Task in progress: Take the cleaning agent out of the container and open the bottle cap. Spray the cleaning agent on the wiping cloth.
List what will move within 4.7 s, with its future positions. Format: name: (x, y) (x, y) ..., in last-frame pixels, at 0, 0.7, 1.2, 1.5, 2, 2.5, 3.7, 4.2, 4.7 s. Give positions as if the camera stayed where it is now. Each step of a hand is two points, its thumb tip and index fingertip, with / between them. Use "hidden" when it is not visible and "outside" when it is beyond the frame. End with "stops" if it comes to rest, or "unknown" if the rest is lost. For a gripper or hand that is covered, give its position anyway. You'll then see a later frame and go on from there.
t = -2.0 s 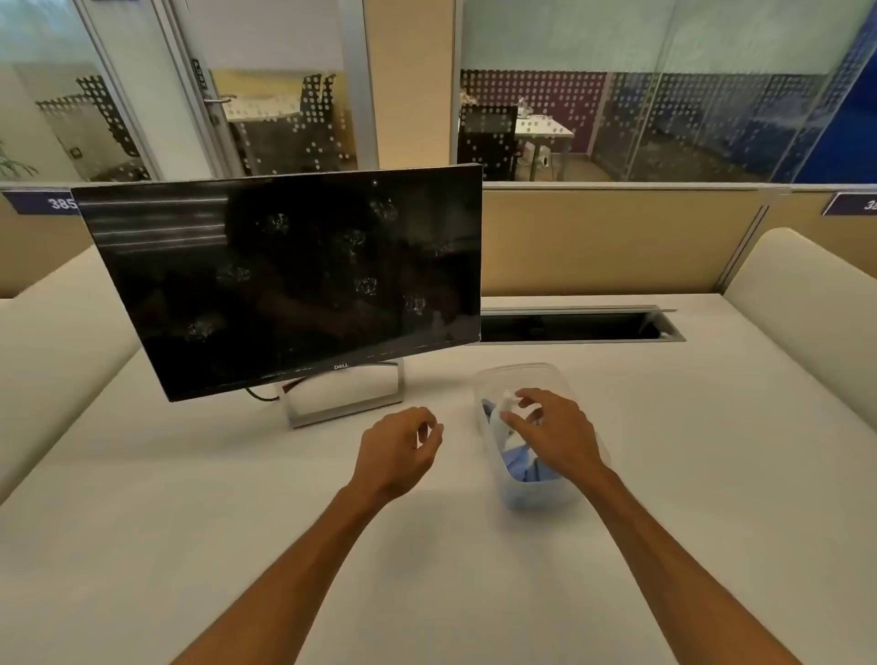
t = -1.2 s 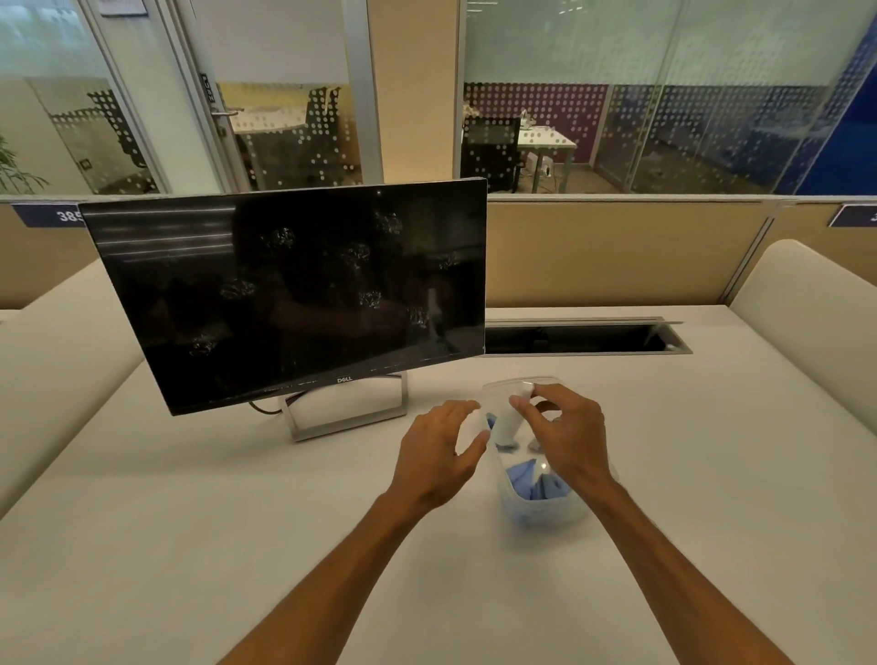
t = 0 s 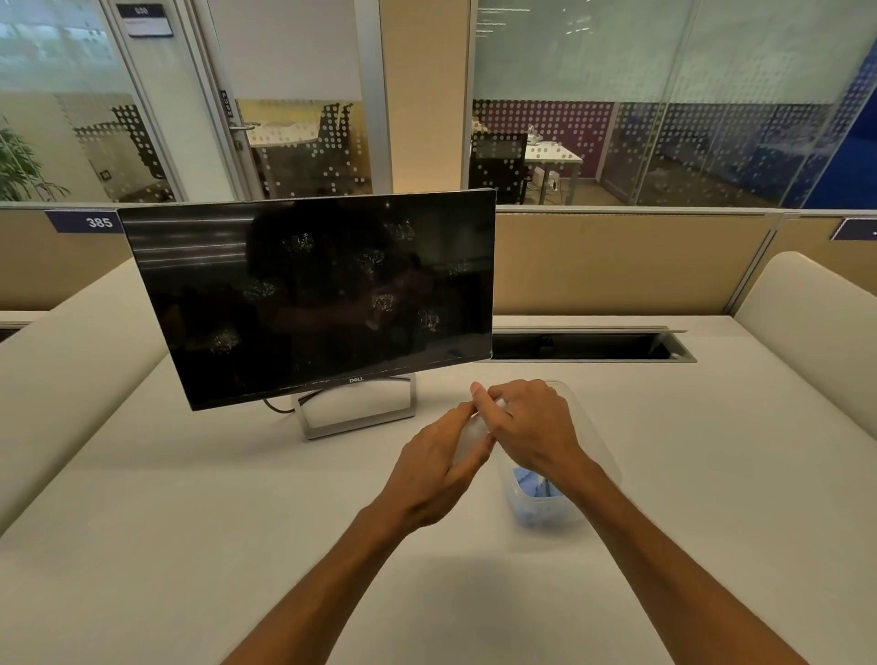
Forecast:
small white spray bottle with green label: (476, 431) (458, 445) (414, 469) (414, 472) (426, 473) (427, 477) (575, 410) (591, 408) (585, 402)
small clear bottle cap: (504, 405) (484, 415) (470, 422) (467, 447) (464, 468) (462, 486) stops
small light blue wiping cloth: (509, 429) (509, 429) (509, 429) (509, 429) (509, 429) (509, 429) (509, 429) (524, 410) (538, 392)
left hand: (485, 435)/(472, 398) (466, 446)/(469, 413) (429, 455)/(427, 447) (424, 465)/(421, 445) (436, 467)/(430, 442) (437, 469)/(433, 446) (533, 420)/(528, 409) (523, 439)/(514, 431) (527, 395)/(525, 389)
right hand: (477, 380)/(480, 396) (475, 388)/(490, 427) (455, 422)/(462, 416) (464, 449)/(456, 437) (459, 481)/(453, 452) (474, 438)/(474, 420) (567, 416)/(581, 391) (583, 416)/(592, 393) (590, 394)/(573, 397)

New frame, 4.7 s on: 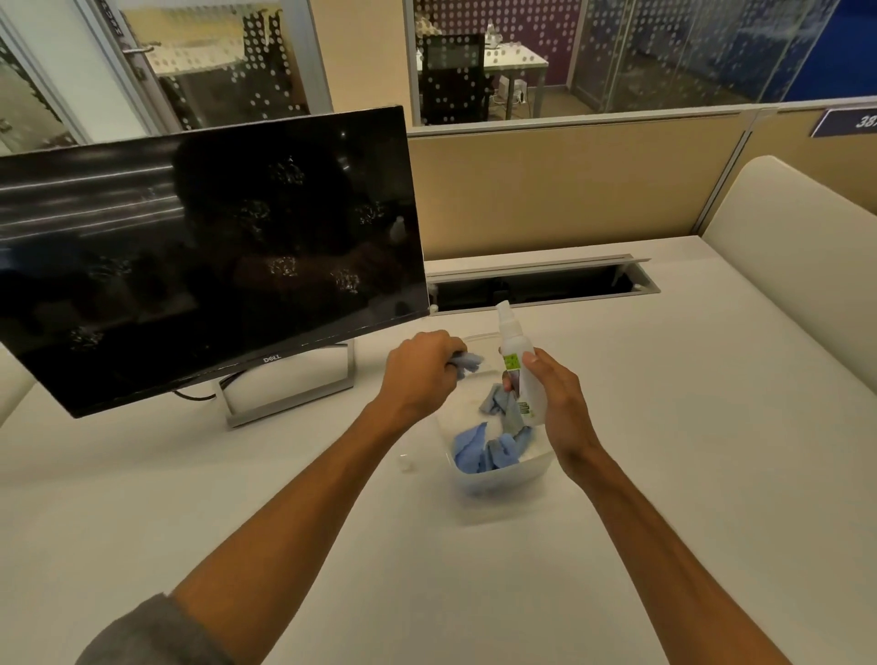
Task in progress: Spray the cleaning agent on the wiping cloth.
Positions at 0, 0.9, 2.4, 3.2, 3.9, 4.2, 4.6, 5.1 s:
small white spray bottle with green label: (521, 366) (454, 408) (442, 405) (425, 442) (433, 441) hidden hidden hidden
small light blue wiping cloth: (465, 362) (342, 400) (334, 408) (328, 405) (337, 410) (339, 410) (332, 411) (331, 415)
left hand: (461, 360)/(461, 351) (350, 392)/(340, 379) (339, 395)/(337, 383) (326, 395)/(338, 390) (334, 403)/(345, 401) stops
right hand: (526, 357)/(508, 360) (460, 341)/(431, 411) (445, 338)/(417, 371) (386, 378)/(386, 433) (392, 366)/(397, 411) (387, 367)/(397, 411) (385, 368)/(398, 409) (373, 386)/(391, 425)

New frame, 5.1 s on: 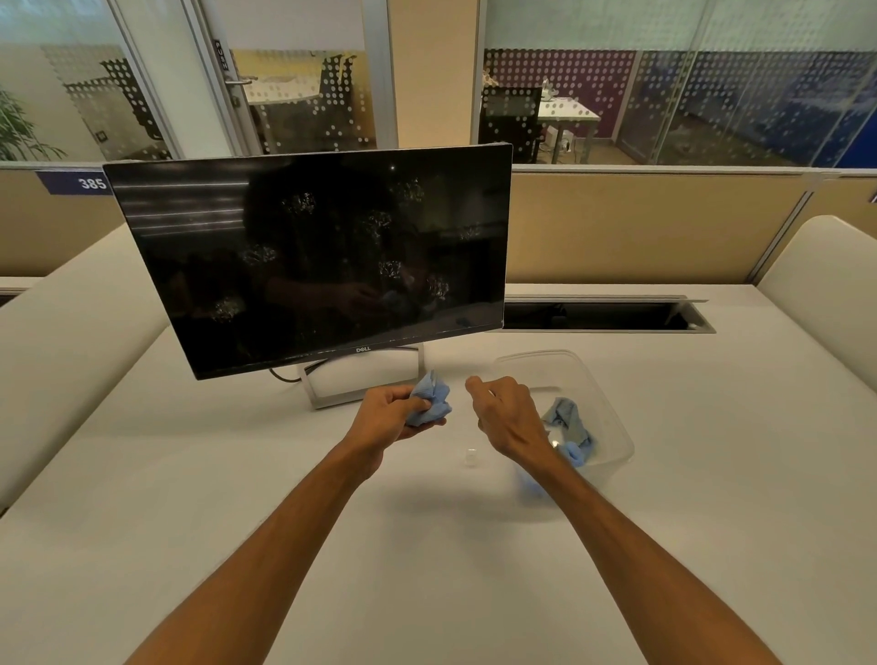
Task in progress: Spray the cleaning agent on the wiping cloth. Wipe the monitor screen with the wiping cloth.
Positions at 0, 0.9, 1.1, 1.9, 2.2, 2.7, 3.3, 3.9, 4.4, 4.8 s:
small white spray bottle with green label: hidden (492, 444) (487, 456) (478, 475) stops
small light blue wiping cloth: (429, 399) (419, 412) (421, 413) (414, 407) (393, 389) (334, 330) (181, 189) (208, 295) (139, 220) (129, 211)
left hand: (427, 392)/(435, 395) (423, 406)/(429, 407) (421, 409)/(428, 411) (409, 401)/(411, 394) (389, 387)/(383, 361) (259, 350)/(253, 340) (154, 287)/(145, 265) (153, 291)/(146, 267) (153, 295)/(146, 267) (153, 300)/(143, 268)
right hand: (471, 376)/(482, 414) (497, 420)/(500, 419) (487, 427)/(491, 421) (445, 403)/(457, 383) (398, 386)/(396, 379) (341, 319)/(340, 308) (209, 196)/(193, 180) (220, 313)/(211, 303) (182, 234)/(152, 197) (162, 229)/(140, 206)

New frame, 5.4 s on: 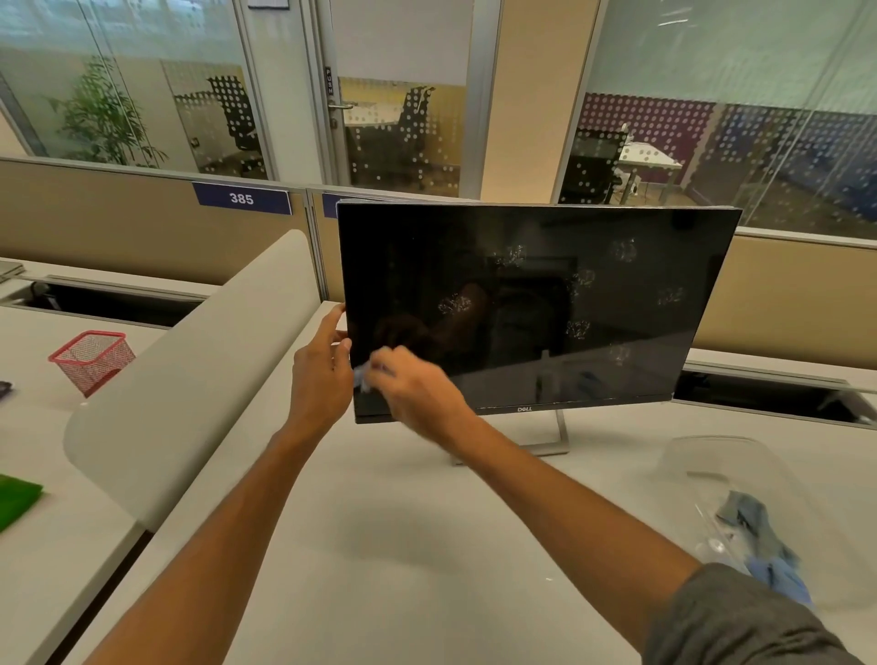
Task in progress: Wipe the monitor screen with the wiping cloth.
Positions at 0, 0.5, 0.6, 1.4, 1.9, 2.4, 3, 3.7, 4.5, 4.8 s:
small light blue wiping cloth: (363, 376) (346, 255) (353, 308) (419, 282) (436, 272) (446, 385) (465, 334) (516, 215) (496, 337) (505, 241)
left hand: (346, 340)/(340, 305) (347, 341)/(340, 301) (347, 342)/(340, 302) (362, 298)/(337, 230) (389, 249)/(400, 195) (394, 257)/(403, 198) (416, 253)/(435, 195) (461, 234)/(483, 190) stops
right hand: (382, 386)/(370, 373) (365, 280)/(355, 259) (368, 316)/(359, 303) (436, 289)/(428, 278) (450, 283)/(442, 276) (455, 396)/(446, 388) (473, 339)/(467, 338) (536, 226)/(524, 212) (510, 338)/(504, 329) (515, 259)/(512, 231)

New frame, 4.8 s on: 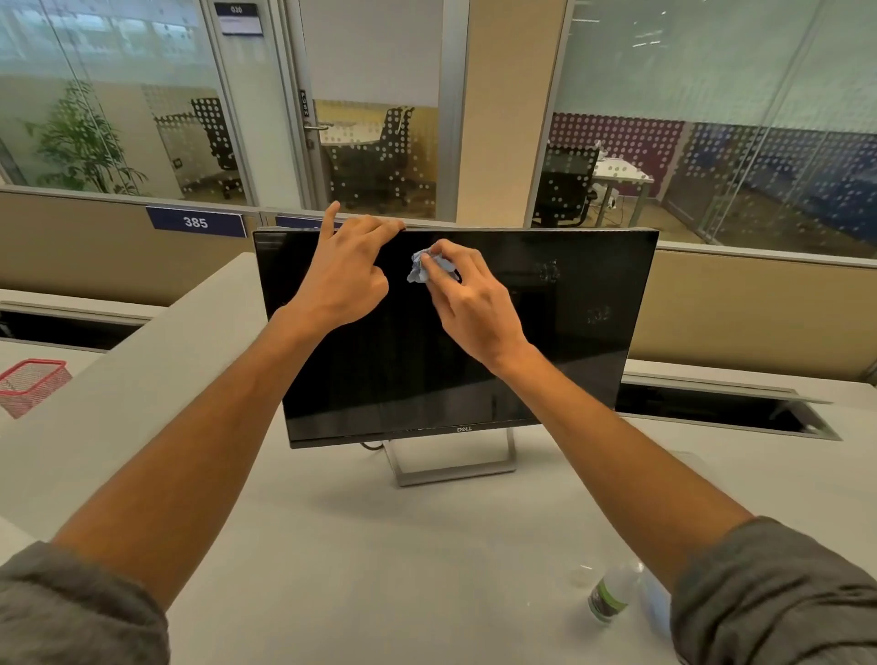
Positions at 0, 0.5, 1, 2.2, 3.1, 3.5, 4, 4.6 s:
small light blue wiping cloth: (425, 266) (414, 425) (487, 253) (509, 294) (550, 255) (545, 391) (547, 268) (534, 413)
left hand: (373, 265)/(400, 220) (380, 270)/(401, 222) (437, 271)/(449, 221) (478, 265)/(500, 217) (500, 270)/(521, 220) stops
right hand: (435, 283)/(432, 256) (430, 444)/(414, 427) (501, 256)/(497, 245) (519, 303)/(517, 296) (561, 262)/(559, 245) (550, 407)/(549, 394) (557, 275)/(555, 262) (538, 426)/(536, 416)

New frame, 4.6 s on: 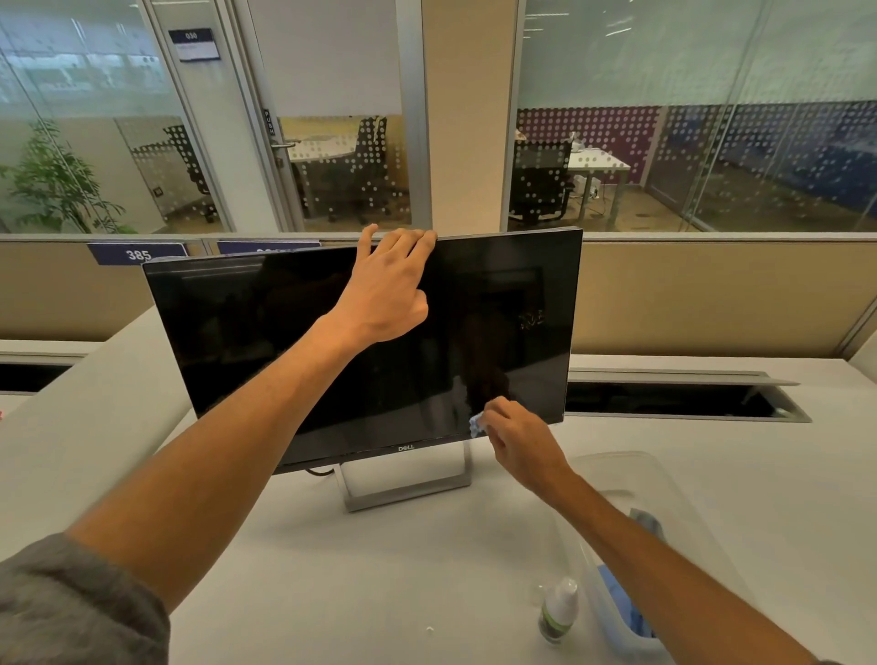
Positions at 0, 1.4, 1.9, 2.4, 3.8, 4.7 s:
small light blue wiping cloth: (478, 425) (539, 287) (536, 404) (569, 242) (583, 250) (428, 252)
left hand: (417, 286)/(433, 232) (451, 282)/(471, 228) (450, 284)/(471, 230) (450, 283)/(471, 228) (302, 263)/(289, 226) (163, 255)/(192, 258)
right hand: (483, 439)/(480, 428) (548, 293)/(544, 282) (538, 395)/(540, 392) (578, 246)/(576, 238) (589, 254)/(595, 238) (418, 255)/(421, 245)

